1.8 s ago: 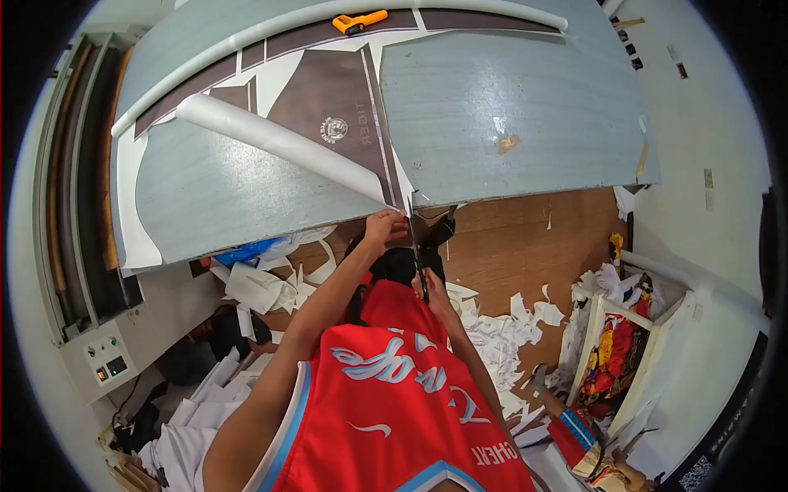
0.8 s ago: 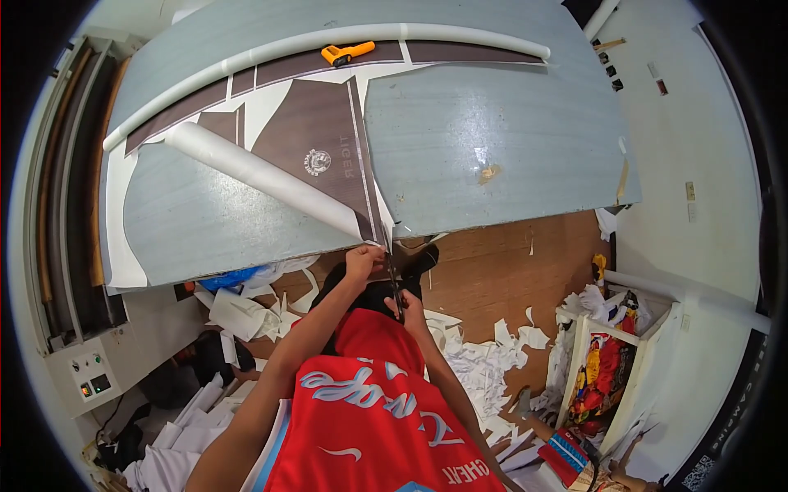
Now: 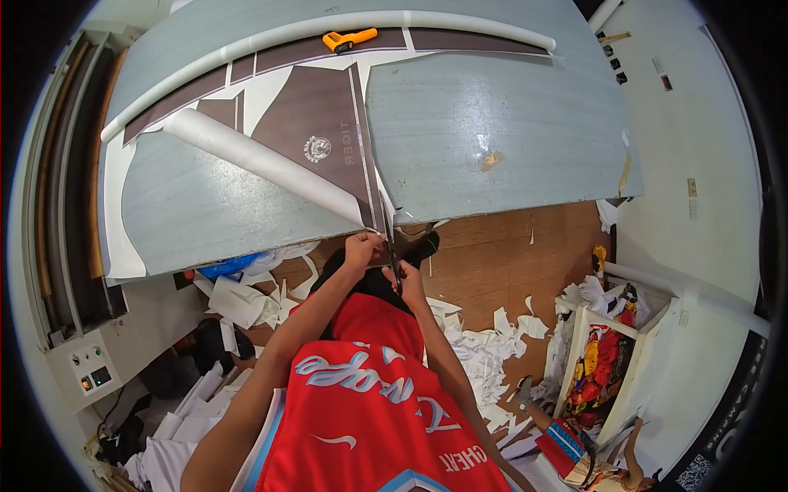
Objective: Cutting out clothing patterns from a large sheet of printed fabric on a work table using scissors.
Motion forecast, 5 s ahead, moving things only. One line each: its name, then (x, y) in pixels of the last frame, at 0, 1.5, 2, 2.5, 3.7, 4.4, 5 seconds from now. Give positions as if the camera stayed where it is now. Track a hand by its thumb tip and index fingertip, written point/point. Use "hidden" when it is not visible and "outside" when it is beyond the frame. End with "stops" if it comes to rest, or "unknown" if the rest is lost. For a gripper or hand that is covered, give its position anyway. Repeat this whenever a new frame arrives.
large black-handled scissors: (392, 253) (409, 258) (413, 267) (409, 269) (413, 259) stops
brown printed sleeve pattern piece with tiger logo: (319, 138) (313, 137) (315, 137) (308, 143) (308, 139) (312, 139) (306, 155)
left hand: (383, 233)/(380, 242) (378, 233)/(377, 237) (374, 229)/(377, 235) (366, 235)/(364, 235) (362, 231)/(360, 232) (350, 193)/(350, 171) (297, 233)/(273, 237)
right hand: (382, 268)/(393, 276) (398, 280)/(407, 288) (402, 292)/(414, 298) (398, 292)/(413, 293) (406, 286)/(420, 286) (410, 285)/(426, 286) (399, 284)/(415, 288)

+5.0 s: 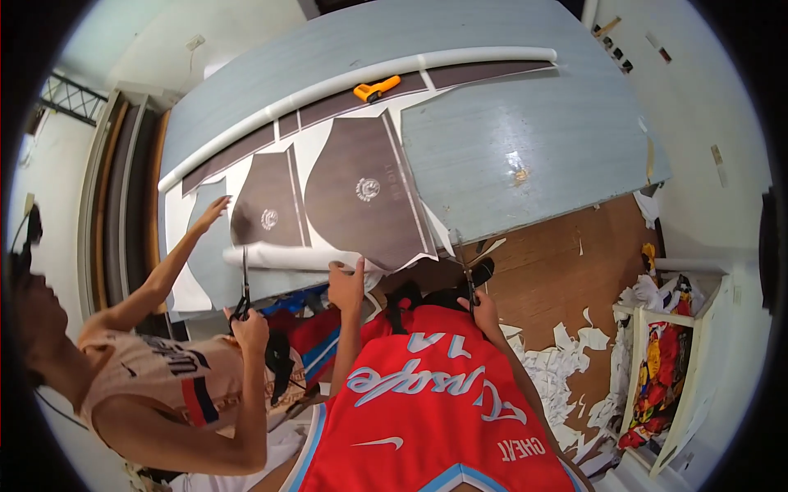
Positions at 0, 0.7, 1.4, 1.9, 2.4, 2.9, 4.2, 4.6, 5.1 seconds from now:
large black-handled scissors: (468, 274) (440, 301) (394, 308) (390, 301) (380, 286) (370, 277) (350, 266) (433, 252) (418, 196)
brown printed sleeve pattern piece with tiger logo: (362, 191) (362, 196) (362, 194) (360, 197) (360, 196) (359, 196) (366, 196) (347, 185) (355, 189)
left hand: (361, 259)/(339, 265) (371, 279)/(372, 280) (371, 282)/(373, 286) (367, 285)/(371, 288) (367, 286)/(371, 288) (366, 290)/(369, 290) (362, 300)/(366, 303) (355, 261)/(354, 259) (406, 237)/(399, 219)
right hand: (458, 300)/(473, 303) (441, 326)/(458, 324) (391, 327)/(406, 331) (391, 323)/(405, 327) (379, 300)/(394, 303) (365, 287)/(379, 290) (344, 278)/(360, 285) (432, 262)/(439, 269) (409, 204)/(422, 213)

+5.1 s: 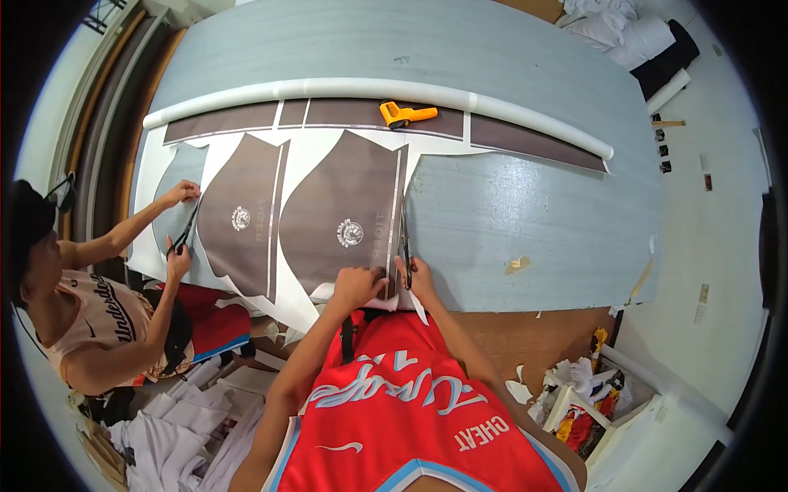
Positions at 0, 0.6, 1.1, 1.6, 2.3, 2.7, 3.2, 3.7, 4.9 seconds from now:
large black-handled scissors: (406, 252) (403, 235) (405, 221) (405, 215) (420, 193) (440, 162) (443, 154) (431, 154) (396, 139)
brown printed sleeve pattern piece with tiger logo: (345, 221) (343, 222) (342, 222) (342, 223) (344, 220) (342, 201) (344, 194) (341, 192) (334, 193)
left hand: (380, 292)/(379, 268) (368, 296)/(379, 264) (367, 298)/(379, 265) (366, 299)/(378, 267) (370, 293)/(377, 267) (398, 189)/(388, 166) (399, 190)/(392, 169) (402, 192)/(393, 169) (406, 189)/(394, 165)
right hand: (394, 259)/(404, 270) (389, 247)/(399, 260) (393, 231)/(400, 246) (393, 225)/(401, 241) (413, 208)/(425, 221) (451, 176)/(467, 177) (460, 168)/(476, 156) (449, 169)/(462, 163) (406, 153)/(421, 148)

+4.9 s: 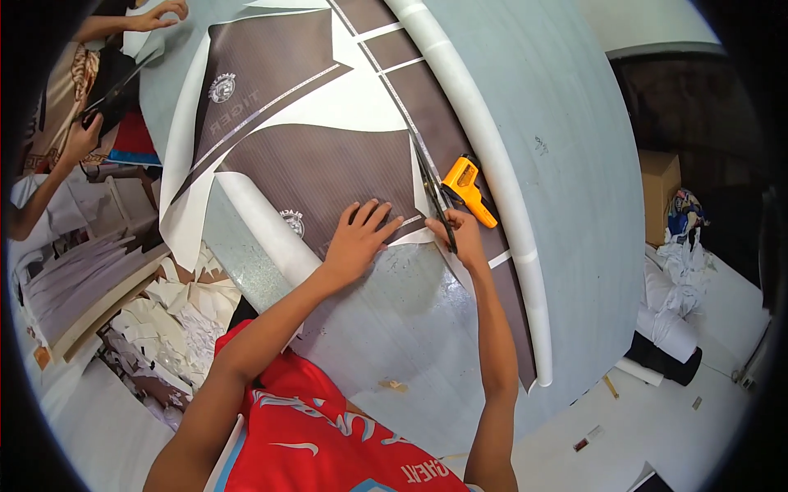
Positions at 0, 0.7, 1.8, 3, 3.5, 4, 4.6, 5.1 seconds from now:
large black-handled scissors: (436, 197) (450, 178) (419, 344) (451, 267) (444, 267) (437, 275) (428, 277) (457, 315)
orange infrared thermometer gun: (467, 189) (467, 189) (467, 189) (467, 189) (482, 164) (526, 139) (538, 116) (559, 139)
brown printed sleeve pattern piece with tiger logo: (315, 191) (313, 190) (324, 198) (325, 193) (348, 214) stops
large partly rolled sheet with brown printed panels: (486, 236) (486, 236) (486, 236) (488, 229) (489, 227) (514, 212) (511, 196) (509, 202)
left hand: (384, 246)/(402, 219) (385, 247)/(399, 220) (414, 215)/(434, 204) (414, 207)/(425, 199) (457, 162)/(490, 147) (508, 142)/(531, 124) (526, 123)/(534, 86) (441, 264)/(453, 253)
right hand: (425, 221)/(441, 233) (452, 204)/(467, 208) (390, 360)/(410, 363) (426, 283)/(466, 284) (423, 285)/(464, 285) (420, 290)/(459, 290) (418, 293)/(452, 291) (425, 324)/(461, 314)

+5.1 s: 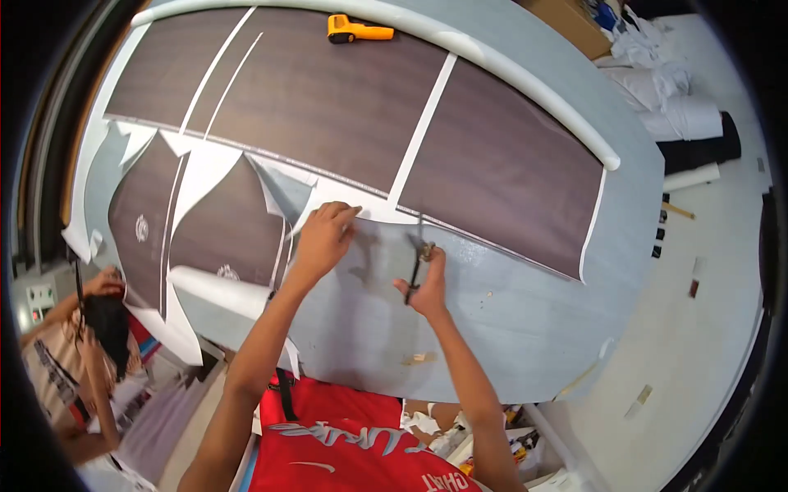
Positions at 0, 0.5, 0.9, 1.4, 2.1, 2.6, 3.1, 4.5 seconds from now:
large black-handled scissors: (420, 255) (476, 253) (462, 244) (460, 245) (426, 222) (407, 211) (387, 198) (379, 189)
large partly rolled sheet with brown printed panels: (369, 123) (384, 121) (371, 113) (377, 121) (384, 115) (384, 104) (388, 108) (378, 99)
left hand: (354, 223)/(355, 206) (404, 219)/(406, 226) (403, 220)/(406, 227) (408, 220)/(409, 228) (411, 223)/(414, 229) (413, 224)/(417, 229) (416, 226)/(420, 229) (342, 199)/(316, 183)
right hand: (392, 282)/(425, 251) (490, 278)/(501, 274) (474, 271)/(495, 262) (471, 271)/(493, 263) (442, 250)/(464, 244) (421, 236)/(443, 232) (403, 219)/(419, 218) (400, 217)/(417, 208)

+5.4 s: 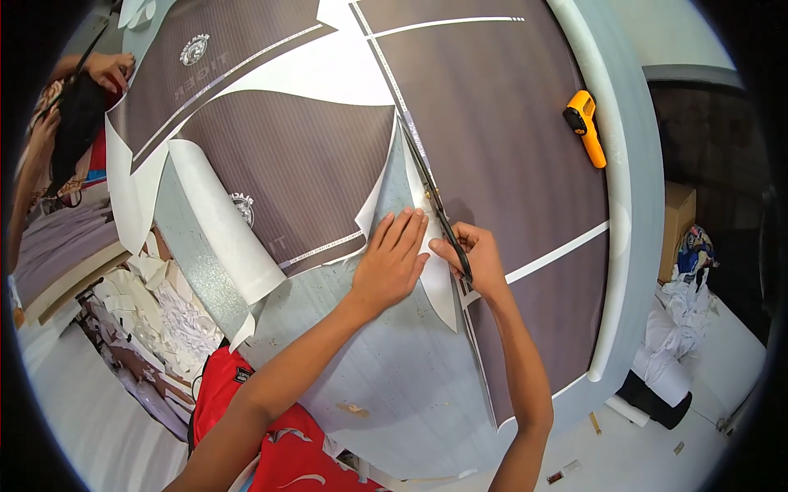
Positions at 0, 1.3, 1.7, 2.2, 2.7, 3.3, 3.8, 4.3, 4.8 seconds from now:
large black-handled scissors: (435, 199) (422, 174) (416, 142) (384, 74) (361, 20) (350, 8) (351, 5) (368, 14) (459, 184)
brown printed sleeve pattern piece with tiger logo: (289, 178) (287, 172) (285, 169) (279, 167) (278, 167) (276, 168) (278, 169) (280, 170) (262, 166)
left hand: (426, 256)/(424, 219) (377, 193)/(382, 149) (379, 195)/(382, 151) (380, 196)/(382, 154) stops
right hand: (430, 243)/(451, 254) (412, 221)/(438, 228) (408, 191)/(432, 197) (379, 113)/(406, 128) (356, 49)/(384, 65) (342, 27)/(370, 49) (336, 23)/(366, 43) (364, 40)/(391, 58) (475, 234)/(499, 214)

